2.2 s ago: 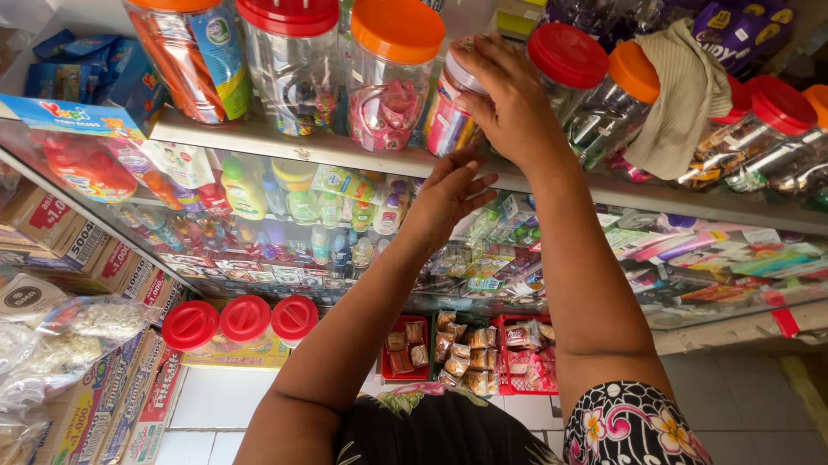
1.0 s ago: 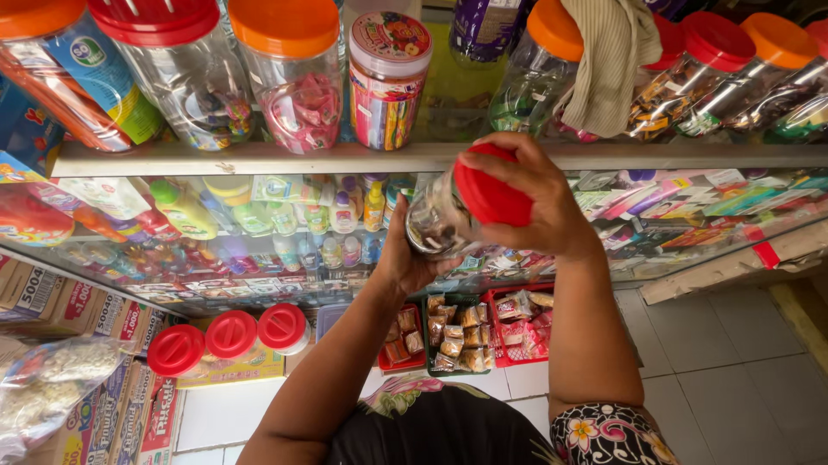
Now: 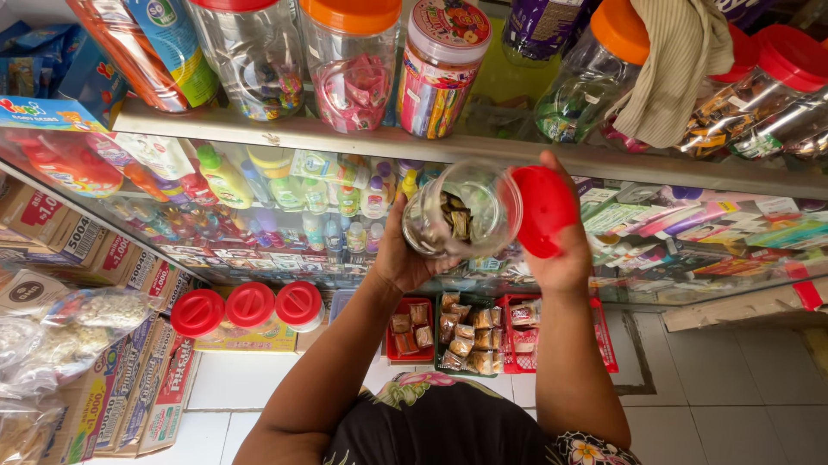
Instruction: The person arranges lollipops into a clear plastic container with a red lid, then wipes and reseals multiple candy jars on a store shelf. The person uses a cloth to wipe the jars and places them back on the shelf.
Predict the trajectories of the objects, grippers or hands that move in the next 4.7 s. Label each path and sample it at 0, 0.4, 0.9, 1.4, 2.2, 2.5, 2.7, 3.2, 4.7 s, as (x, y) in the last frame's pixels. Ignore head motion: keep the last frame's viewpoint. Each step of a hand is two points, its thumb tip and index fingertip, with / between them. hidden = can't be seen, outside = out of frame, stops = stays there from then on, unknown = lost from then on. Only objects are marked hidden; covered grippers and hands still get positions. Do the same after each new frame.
clear jar of black-and-gold candies: (461, 214) (460, 227) (457, 216) (490, 163) (505, 102) stops
wide red jar lid: (543, 211) (511, 201) (502, 191) (550, 133) (551, 9) (551, 9) (551, 9) (551, 9) hidden
clear jar of green candies: (585, 89) (585, 89) (585, 89) (585, 89) (585, 89) (585, 89) (585, 89) (585, 89) (622, 221)
orange jar lid: (621, 30) (621, 30) (621, 30) (621, 30) (621, 30) (621, 30) (621, 30) (621, 30) (666, 205)
beige ribbed cloth: (677, 67) (677, 67) (677, 67) (677, 67) (645, 52) outside (528, 38) (568, 22) (535, 71)
left hand: (398, 193)/(452, 201) (414, 209)/(456, 220) (410, 204)/(456, 210) (419, 163)/(474, 154) (510, 167)/(508, 118) (517, 170)/(516, 122) (541, 175)/(529, 133) (541, 178)/(531, 112) (525, 193)/(570, 203)
right hand: (561, 225)/(543, 158) (498, 239)/(493, 165) (484, 214)/(488, 152) (518, 171)/(554, 81) outside outside (508, 40)/outside outside (647, 245)/(663, 175)

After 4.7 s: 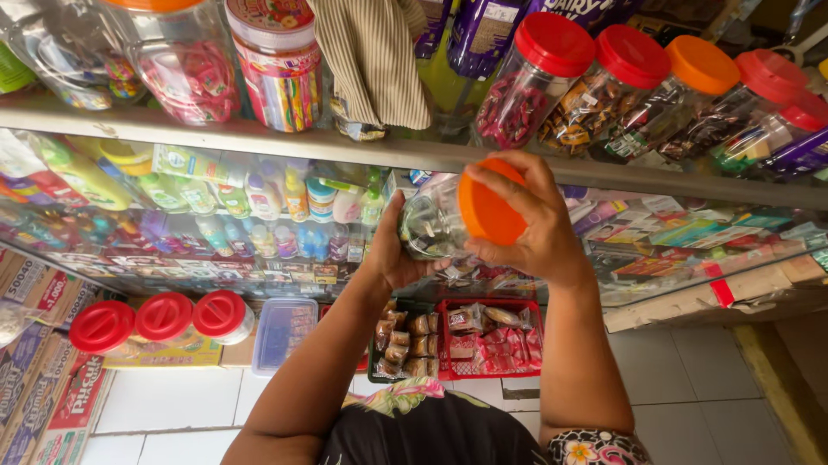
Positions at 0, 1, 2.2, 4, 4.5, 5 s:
clear jar of green candies: (440, 218) (407, 221) (431, 202) (443, 94) stops
orange jar lid: (493, 203) (513, 206) (475, 163) (467, 39) stops
clear jar of dark pink candies: (520, 102) (520, 102) (520, 102) (520, 102) (507, 109) (488, 169)
red jar lid: (554, 44) (554, 44) (554, 44) (554, 44) (532, 41) (567, 126)
beige ribbed cloth: (373, 58) (373, 58) (373, 58) hidden (546, 87) (568, 157)
left hand: (395, 193)/(445, 204) (364, 217)/(421, 217) (368, 205)/(407, 186) (458, 178)/(463, 148) (460, 168)/(453, 135) (445, 185)/(473, 164)
right hand: (467, 243)/(476, 171) (556, 217)/(509, 149) (450, 169)/(464, 130) unknown

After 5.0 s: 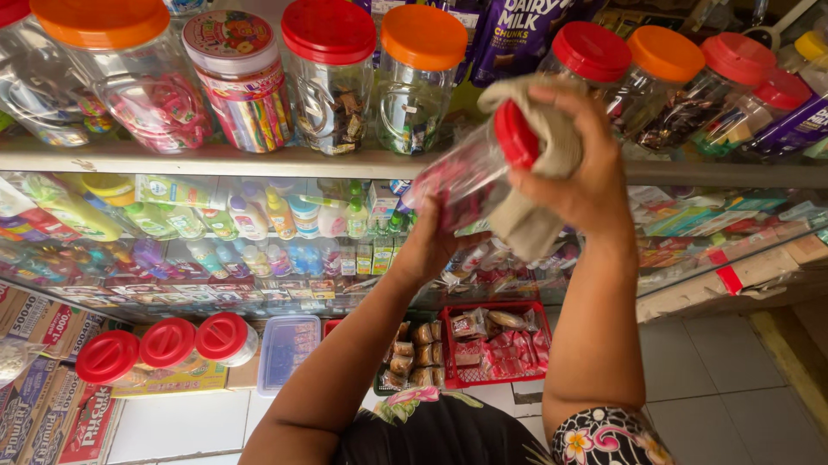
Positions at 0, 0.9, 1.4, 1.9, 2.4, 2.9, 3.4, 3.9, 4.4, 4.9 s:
clear jar of dark pink candies: (466, 178) (411, 233) (409, 240) (405, 277) (378, 266) (403, 257) (400, 270) (395, 253) (403, 241) (458, 191)
red jar lid: (516, 134) (459, 215) (461, 234) (450, 251) (453, 253) (440, 235) (423, 251) (422, 240) (434, 219) (495, 146)
beige ribbed cloth: (541, 161) (521, 243) (491, 274) (477, 234) (461, 278) (483, 244) (473, 250) (483, 265) (501, 262) (496, 258)
left hand: (425, 198)/(454, 174) (365, 232)/(400, 211) (368, 240)/(382, 210) (361, 242)/(405, 253) (349, 233)/(405, 235) (364, 250)/(405, 252) (372, 250)/(412, 261) (363, 241)/(399, 241) (363, 236)/(403, 225) (409, 200)/(456, 183)
right hand: (512, 170)/(534, 95) (506, 211)/(514, 179) (451, 267)/(476, 200) (474, 303)/(451, 212) (487, 288)/(462, 213) (453, 274)/(457, 201) (445, 289)/(437, 214) (430, 272)/(451, 207) (461, 270)/(466, 186) (477, 213)/(507, 165)

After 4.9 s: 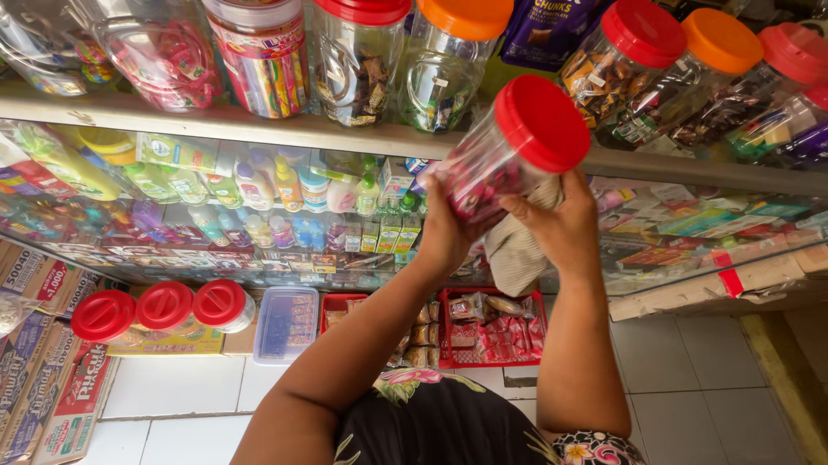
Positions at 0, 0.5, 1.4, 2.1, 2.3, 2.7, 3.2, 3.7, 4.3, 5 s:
clear jar of dark pink candies: (489, 169) (544, 104) (538, 111) stops
red jar lid: (542, 123) (584, 40) (561, 36) stops
clear jar of orange-and-black candies: (603, 79) (603, 79) (575, 86) (536, 217) (488, 234) (466, 229) (474, 227) (510, 238) (501, 239) (493, 248)
red jar lid: (643, 31) (643, 31) hidden (598, 217) (543, 215) (520, 211) (523, 200) (582, 233) (623, 233) (585, 229)
beige ribbed cloth: (517, 243) (541, 193) (623, 66) (614, 229) (612, 250) (542, 118) (576, 239) (598, 251) (598, 243) (597, 232)
left hand: (427, 174)/(477, 160) (496, 149)/(504, 171) (527, 164)/(527, 151) (494, 215)/(522, 196) (448, 221)/(489, 212) (421, 227)/(464, 211) (428, 226)/(464, 208) (464, 245)/(467, 210) (455, 235)/(510, 247) (447, 247)/(490, 250)
right hand: (504, 194)/(540, 146) (534, 137)/(583, 103) (591, 60)/outside (602, 235)/(627, 214) (631, 230)/(654, 213) (540, 97)/(551, 80) (584, 206)/(582, 179) (575, 263)/(586, 190) (656, 267)/(622, 182) (582, 268)/(591, 193)

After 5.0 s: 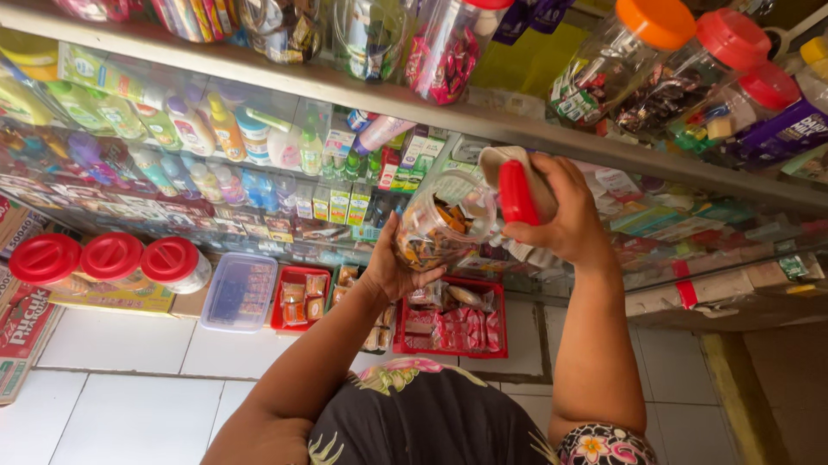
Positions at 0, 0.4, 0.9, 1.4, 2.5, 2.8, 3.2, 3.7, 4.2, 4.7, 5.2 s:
clear jar of orange-and-black candies: (442, 223) (441, 235) (437, 236) (434, 211) (539, 51) (506, 63) stops
red jar lid: (516, 199) (490, 213) (484, 216) (487, 189) outside hidden hidden hidden hidden (555, 5) (555, 5)
clear jar of mixed candies: (600, 78) (600, 78) (600, 78) (600, 78) (600, 78) (588, 95) (573, 118) (556, 145) (489, 197) (459, 210) (422, 250)
orange jar lid: (656, 19) (656, 19) (656, 19) (656, 19) (656, 19) hidden hidden hidden hidden (529, 211) (518, 229)
beige ribbed cloth: (524, 200) (506, 196) (499, 195) (529, 250) (531, 153) (562, 143) (583, 161) (612, 186) (547, 201) (542, 269) (515, 186)
left hand: (392, 214)/(438, 223) (401, 212)/(445, 227) (401, 210)/(445, 226) (384, 200)/(426, 190) (489, 111)/(492, 122) (480, 124)/(482, 114) (476, 129)/(472, 123) (480, 156)/(477, 138) (430, 177)/(469, 179) (409, 194)/(427, 173) (386, 190)/(434, 205)
right hand: (505, 234)/(523, 161) (481, 253)/(492, 174) (474, 254)/(487, 171) (496, 177)/(511, 163) (523, 89)/(573, 46) (596, 72)/(625, 51) outside (638, 99)/(660, 66) (540, 220)/(558, 204) (508, 237)/(538, 183) (503, 277)/(524, 188)

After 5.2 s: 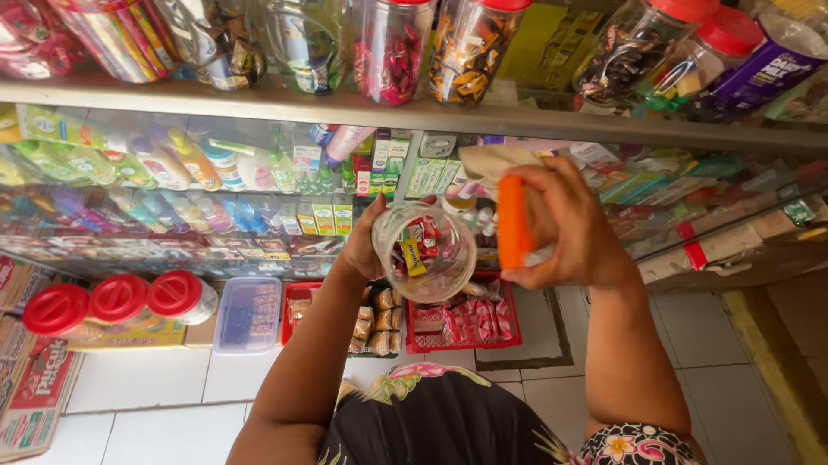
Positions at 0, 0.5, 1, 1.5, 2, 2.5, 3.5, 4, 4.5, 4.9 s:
clear jar of mixed candies: (422, 249) (389, 205) (436, 215) (435, 237) (436, 230) (449, 216) (557, 117) (507, 91) (462, 138) (476, 134)
orange jar lid: (512, 222) (527, 210) (505, 199) (480, 220) (477, 209) (480, 174) (616, 52) (546, 17) (486, 75) (500, 66)
beige ribbed cloth: (507, 174) (516, 191) (527, 213) (505, 211) (499, 211) (539, 210) (568, 212) (543, 178) (551, 20) (551, 114)
left hand: (378, 192)/(430, 201) (361, 195)/(416, 193) (383, 207)/(425, 214) (400, 211)/(434, 228) (393, 212)/(432, 217) (405, 202)/(457, 214) (506, 111)/(539, 125) (539, 113)/(475, 61) (542, 142)/(467, 71) (556, 136)/(476, 67)
right hand: (505, 270)/(516, 176) (515, 255)/(529, 167) (495, 238)/(506, 165) (483, 261)/(478, 183) (462, 242)/(474, 176) (547, 192)/(535, 147) (561, 150)/(613, 98) (523, 125)/(557, 76) (529, 11)/outside (538, 125)/(541, 97)

